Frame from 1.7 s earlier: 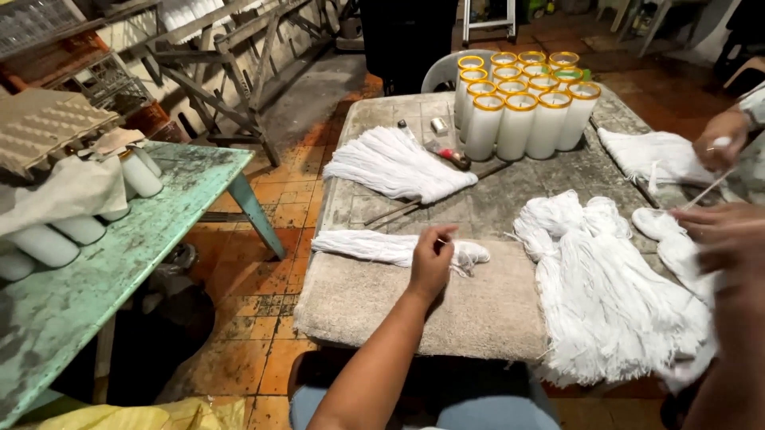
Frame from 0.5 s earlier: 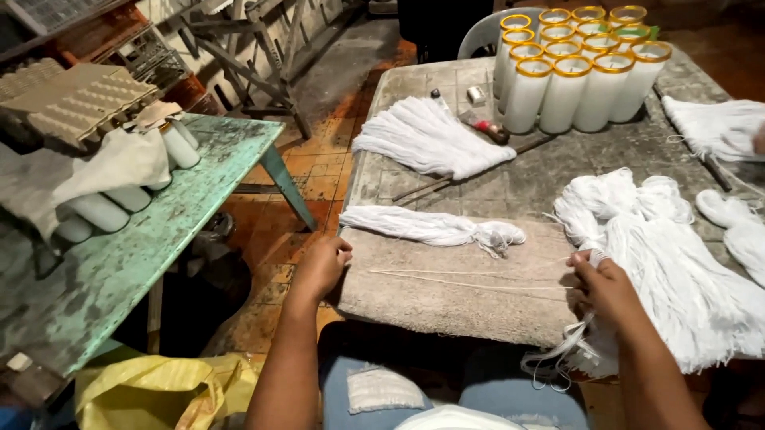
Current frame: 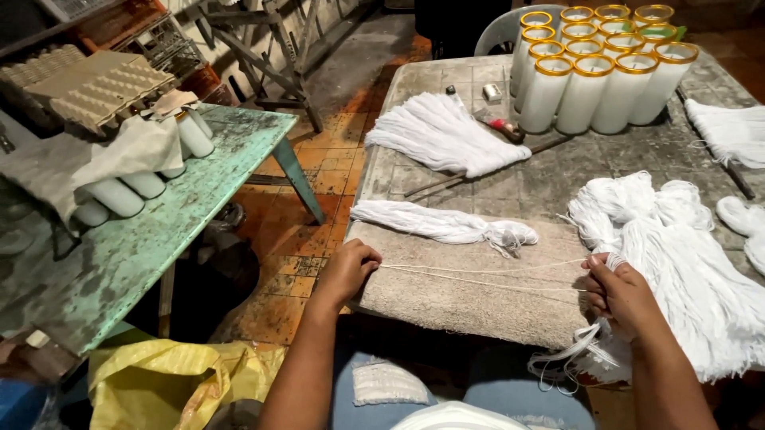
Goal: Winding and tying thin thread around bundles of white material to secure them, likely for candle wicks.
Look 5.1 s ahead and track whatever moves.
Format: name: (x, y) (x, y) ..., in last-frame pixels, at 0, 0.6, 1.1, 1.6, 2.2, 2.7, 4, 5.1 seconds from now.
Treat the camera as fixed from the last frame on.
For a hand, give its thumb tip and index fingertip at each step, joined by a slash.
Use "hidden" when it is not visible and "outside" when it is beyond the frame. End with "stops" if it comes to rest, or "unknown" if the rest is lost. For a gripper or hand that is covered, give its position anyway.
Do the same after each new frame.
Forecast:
bunch of looped white wicks: (614, 263) (624, 279) (552, 290) (560, 306) (538, 300) (551, 303) (590, 238) outside
thin white thread: (478, 276) (489, 259) (455, 276) (424, 273) (412, 286) (413, 294) hidden hidden
left hand: (377, 263)/(380, 263) (382, 263)/(379, 264) (418, 255)/(430, 243) (506, 297)/(504, 298) (494, 286)/(492, 286) (500, 296)/(497, 296) (505, 227)/(507, 223) (499, 233)/(503, 213)
right hand: (590, 259)/(586, 269) (627, 258)/(617, 262) (527, 294)/(527, 292) (522, 297)/(518, 297) (503, 300)/(501, 299) (511, 300)/(508, 296) (560, 225)/(558, 231) outside

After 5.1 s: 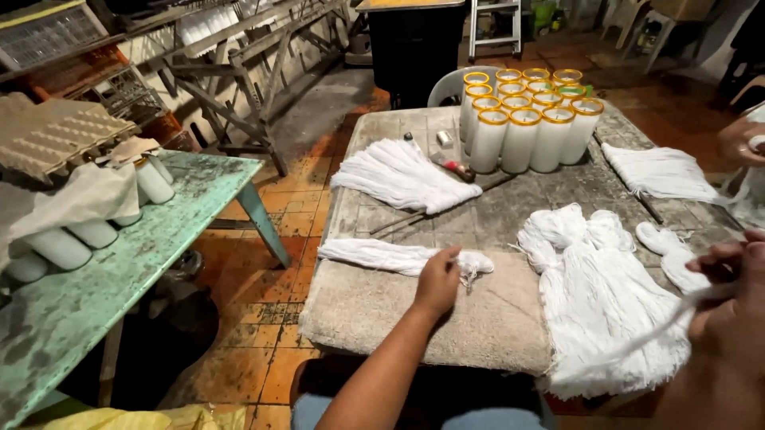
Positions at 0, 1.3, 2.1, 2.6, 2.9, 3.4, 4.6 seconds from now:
bunch of looped white wicks: (711, 294) (582, 302) (587, 319) (636, 305) (496, 318) (515, 331) (509, 324)
thin white thread: hidden (457, 307) (463, 304) (460, 301) (379, 306) (386, 309) (384, 320)
left hand: (457, 266)/(459, 246) (364, 283)/(362, 282) (376, 297)/(371, 296) (357, 285)/(357, 289) (438, 302)/(449, 289) (467, 325)/(466, 326) (462, 324)/(460, 324)
right hand: (736, 243)/(720, 247) (557, 300)/(554, 311) (581, 302)/(574, 303) (586, 299)/(592, 299) (470, 324)/(468, 318) (481, 326)/(478, 324) (473, 326)/(472, 319)

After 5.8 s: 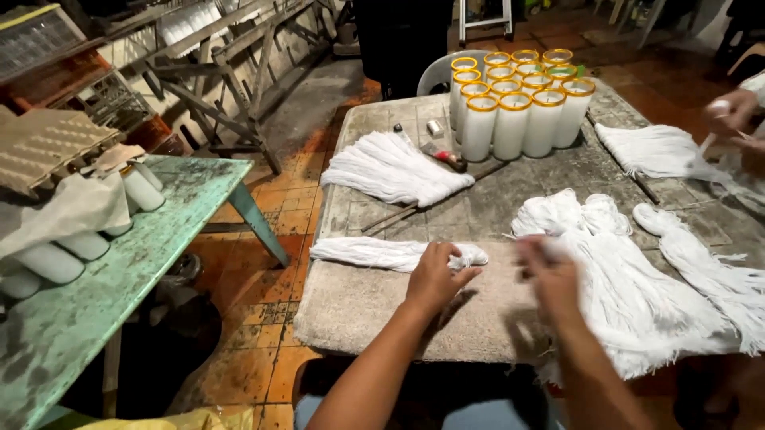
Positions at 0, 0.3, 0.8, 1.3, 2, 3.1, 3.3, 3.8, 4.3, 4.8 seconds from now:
bunch of looped white wicks: (555, 250) (500, 260) (533, 267) (588, 289) (591, 289) (590, 288) (620, 313) (551, 310) (505, 329) (487, 320)
thin white thread: hidden hidden hidden (505, 297) (455, 303) (465, 302) (479, 300) (468, 318) (417, 308) (451, 317)
left hand: (474, 270)/(456, 260) (455, 254)/(451, 258) (451, 248)/(444, 236) (462, 259)/(473, 265) (347, 280)/(348, 283) (392, 301)/(388, 300) (391, 301)/(387, 299) (423, 296)/(434, 289) (461, 327)/(458, 327) (454, 319)/(449, 321)
right hand: (522, 245)/(521, 253) (460, 276)/(467, 270) (517, 260)/(517, 251) (580, 296)/(568, 289) (569, 291)/(563, 301) (569, 289)/(568, 300) (625, 292)/(622, 294) (527, 316)/(526, 311) (468, 328)/(466, 331) (460, 326)/(460, 326)

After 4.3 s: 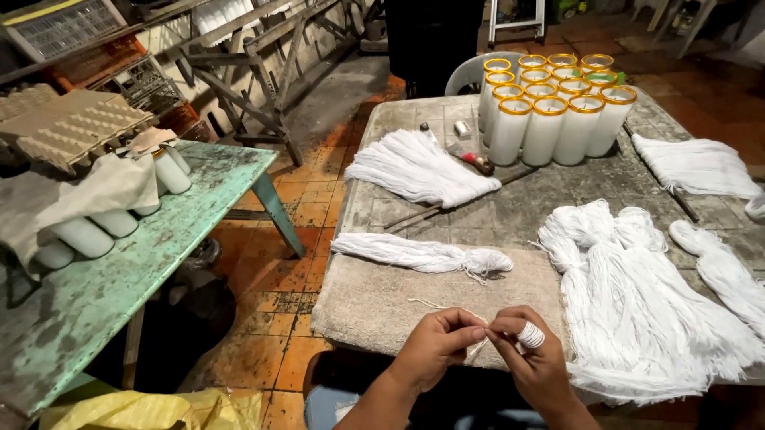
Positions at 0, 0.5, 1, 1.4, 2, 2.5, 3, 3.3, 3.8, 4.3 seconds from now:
bunch of looped white wicks: (531, 336) (511, 325) (532, 325) (540, 315) (738, 305) (507, 251) (502, 250) (583, 252) (580, 266) (602, 283)
thin white thread: (440, 307) (474, 320) (484, 319) (493, 319) (530, 302) hidden hidden hidden hidden hidden
thin white thread: hidden hidden hidden hidden hidden hidden hidden (515, 241) (525, 294) (485, 294)
left hand: (484, 331)/(481, 330) (478, 321)/(474, 323) (483, 326)/(480, 324) (480, 322)/(479, 321) (460, 303)/(459, 305) (474, 251)/(470, 249) (469, 245)/(468, 246) (462, 249)/(468, 246) (490, 248)/(499, 241) (409, 287)/(409, 300)
right hand: (492, 331)/(490, 334) (482, 329)/(482, 329) (492, 324)/(491, 323) (521, 311)/(508, 322) outside (484, 255)/(480, 240) (479, 251)/(479, 253) (566, 231)/(569, 240) (578, 273)/(566, 276) (574, 286)/(571, 294)

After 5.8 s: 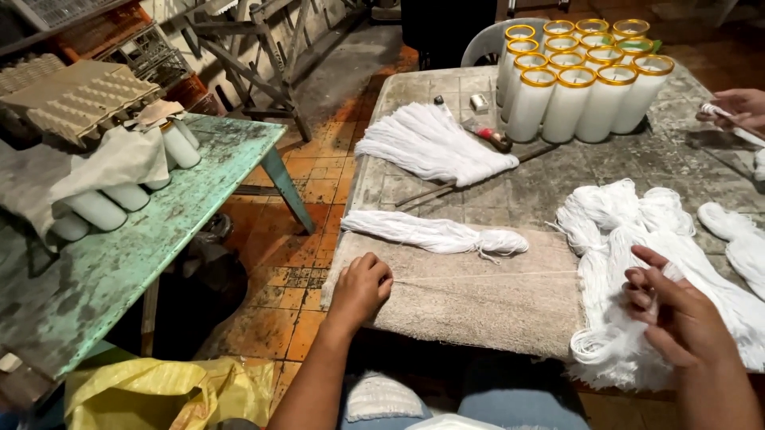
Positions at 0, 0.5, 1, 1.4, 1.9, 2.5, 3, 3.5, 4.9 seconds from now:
bunch of looped white wicks: (667, 278) (560, 300) (550, 319) (503, 308) (538, 305) (555, 301) (660, 305) (589, 229) (669, 212)
thin white thread: (490, 277) (476, 293) (423, 285) (416, 283) (417, 282) (483, 300) (537, 288) hidden hidden
left hand: (390, 281)/(387, 280) (436, 261)/(453, 250) (491, 298)/(486, 299) (497, 307)/(492, 308) (493, 303)/(490, 302) (489, 302)/(485, 302) (483, 293)/(480, 296) (499, 229)/(495, 229) (487, 227)/(491, 212)
right hand: (641, 275)/(632, 252) (534, 297)/(527, 279) (503, 305)/(523, 271) (484, 304)/(475, 305) (506, 297)/(501, 299) (523, 298)/(515, 308) (641, 319)/(652, 304) (555, 224)/(555, 216) (669, 211)/(671, 213)

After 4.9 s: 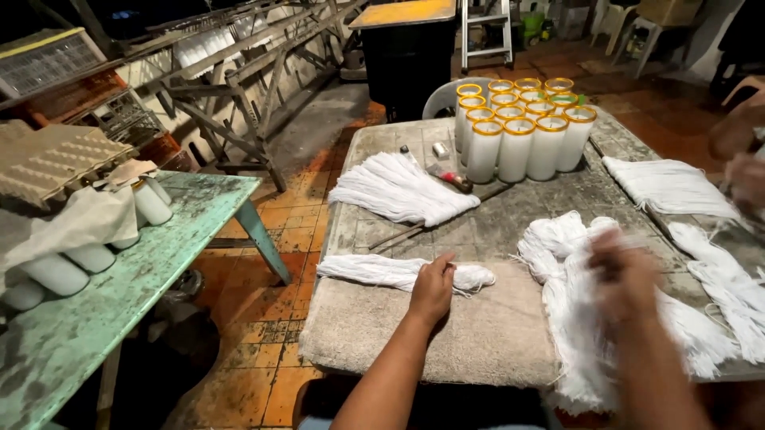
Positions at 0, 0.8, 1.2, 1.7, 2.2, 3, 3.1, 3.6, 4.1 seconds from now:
bunch of looped white wicks: (604, 245) (560, 297) (575, 295) (577, 294) (580, 295) (517, 309) (507, 320) (489, 328) (505, 324)
thin white thread: hidden (492, 309) (448, 312) (454, 313) (459, 310) (395, 318) (398, 321) (391, 316) (387, 314)
left hand: (451, 268)/(454, 254) (460, 303)/(458, 319) (347, 294)/(346, 298) (362, 300)/(360, 301) (373, 313)/(368, 311) (443, 293)/(456, 276) (478, 315)/(483, 289) (471, 325)/(470, 322) (460, 315)/(459, 314)
right hand: (604, 244)/(606, 246) (530, 303)/(528, 311) (551, 296)/(548, 305) (549, 294)/(547, 302) (550, 293)/(549, 297) (478, 315)/(486, 276) (468, 323)/(475, 284) (474, 321)/(461, 323) (472, 321)/(468, 324)

